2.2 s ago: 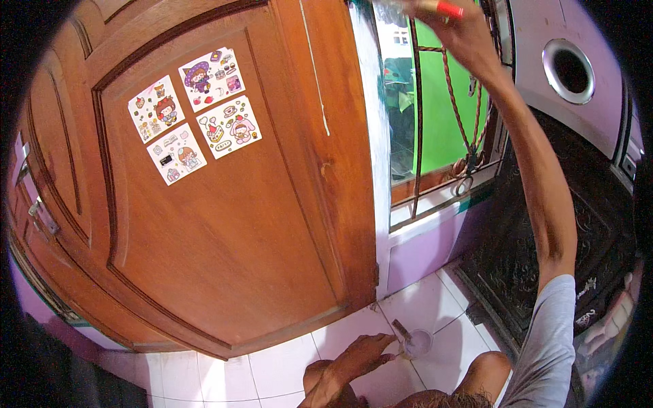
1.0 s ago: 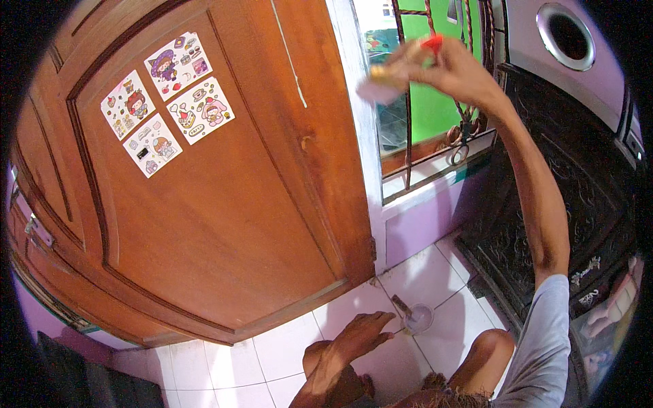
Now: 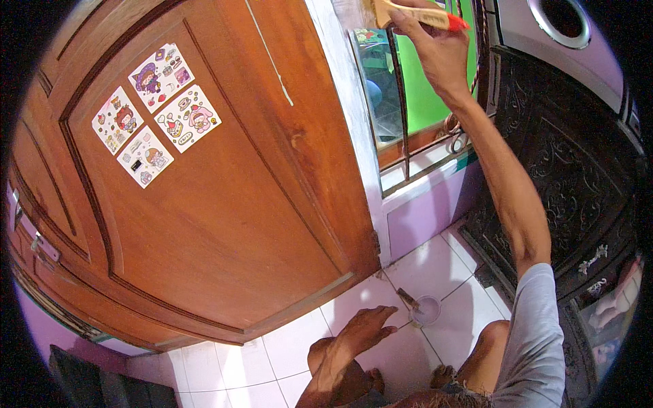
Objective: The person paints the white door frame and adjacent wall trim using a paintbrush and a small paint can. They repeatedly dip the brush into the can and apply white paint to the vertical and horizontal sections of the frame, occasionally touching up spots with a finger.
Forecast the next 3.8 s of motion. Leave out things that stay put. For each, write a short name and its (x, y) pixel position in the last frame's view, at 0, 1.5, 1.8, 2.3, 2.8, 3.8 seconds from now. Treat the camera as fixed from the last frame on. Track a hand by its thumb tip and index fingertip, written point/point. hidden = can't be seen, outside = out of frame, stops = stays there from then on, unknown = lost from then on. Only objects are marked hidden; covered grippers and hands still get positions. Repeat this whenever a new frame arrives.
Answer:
wooden paintbrush with red tip: (403, 14) (407, 110) (408, 136) (411, 103) (414, 179) (413, 128)
right hand: (395, 15)/(393, 3) (402, 111)/(399, 104) (408, 144)/(407, 129) (409, 112)/(407, 100) (411, 179)/(408, 168) (410, 134)/(409, 118)

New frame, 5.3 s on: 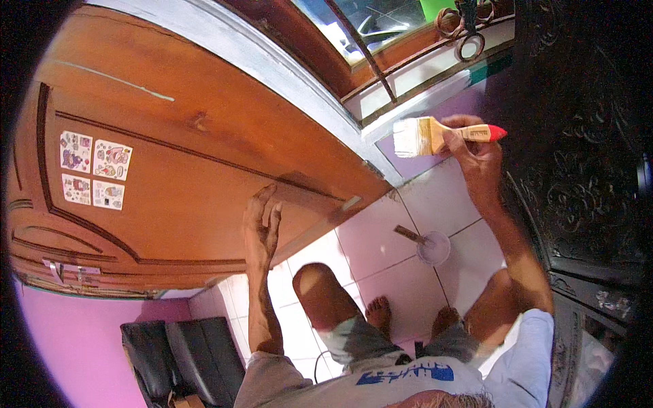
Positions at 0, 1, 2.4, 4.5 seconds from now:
wooden paintbrush with red tip: (445, 135) (403, 139) (408, 152) (382, 159)
left hand: (278, 205)/(272, 188) (328, 243)/(317, 231) stops
right hand: (446, 133)/(446, 123) (404, 135)/(408, 132) (410, 155)/(414, 147) (389, 167)/(375, 161)

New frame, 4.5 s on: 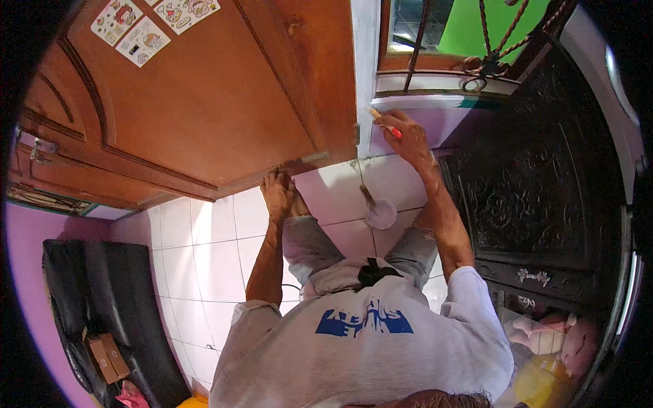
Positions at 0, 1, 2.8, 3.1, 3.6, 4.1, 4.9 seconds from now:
wooden paintbrush with red tip: (384, 122) (382, 130) outside outside hidden hidden hidden
right hand: (386, 131)/(378, 122) (384, 137)/(379, 131) outside outside unknown

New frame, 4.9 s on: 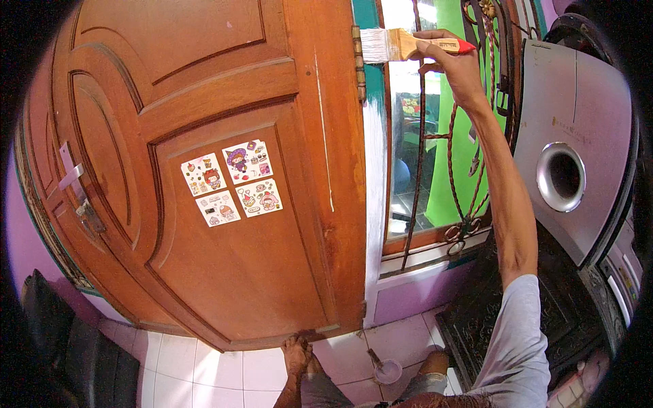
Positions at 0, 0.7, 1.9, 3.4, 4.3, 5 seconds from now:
wooden paintbrush with red tip: (413, 45) (411, 57) (414, 102) (426, 112) (419, 64) (423, 45)
right hand: (420, 45)/(415, 36) (414, 55)/(413, 50) (415, 102)/(415, 94) (431, 111)/(428, 105) (429, 67)/(424, 58) (430, 46)/(427, 39)

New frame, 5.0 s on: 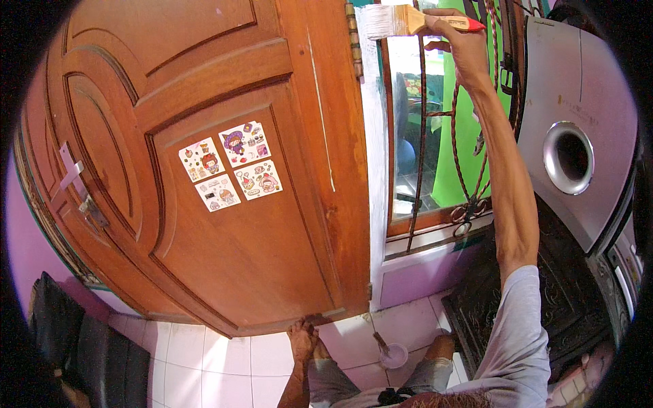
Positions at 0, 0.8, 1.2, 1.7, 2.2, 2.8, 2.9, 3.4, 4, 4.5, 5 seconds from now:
wooden paintbrush with red tip: (420, 21) (423, 83) (422, 91) (432, 87) (398, 35) (416, 71) (403, 30) (396, 165) (394, 186) (401, 129) (394, 228)
right hand: (428, 22)/(425, 15) (433, 83)/(429, 76) (430, 92)/(427, 84) (441, 89)/(438, 80) (408, 47)/(393, 30) (428, 83)/(410, 63) (409, 43)/(393, 24) (413, 168)/(393, 159) (411, 197)/(393, 185) (410, 139)/(396, 121) (404, 238)/(392, 226)

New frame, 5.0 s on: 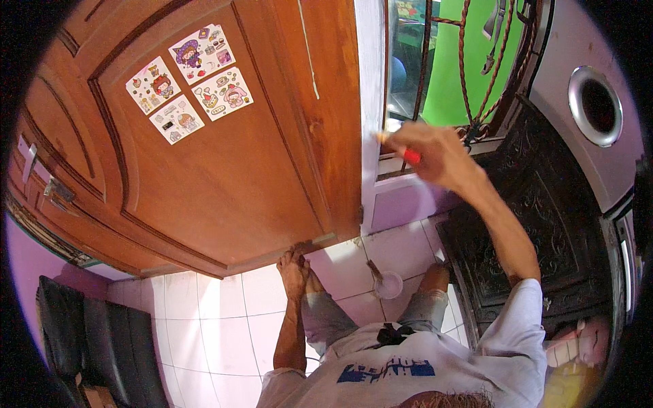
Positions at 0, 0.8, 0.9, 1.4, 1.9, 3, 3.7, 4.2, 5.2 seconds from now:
wooden paintbrush with red tip: (393, 144) (389, 144) (397, 112) (385, 188) (387, 134) (405, 288) (401, 281) (418, 259) (400, 269)
left hand: (308, 262)/(300, 251) (306, 263)/(299, 251) (306, 263)/(299, 251) (307, 261)/(299, 251) (305, 261)/(298, 251) (308, 259)/(297, 245) (310, 257)/(300, 246) (371, 303)/(365, 287) (368, 277)/(376, 275)
right hand: (405, 156)/(392, 141) (403, 152)/(388, 138) (408, 121)/(394, 101) (395, 197)/(383, 181) (397, 146)/(389, 127) (410, 290)/(408, 287) (402, 279)/(404, 277) (425, 258)/(422, 254) (401, 270)/(399, 265)

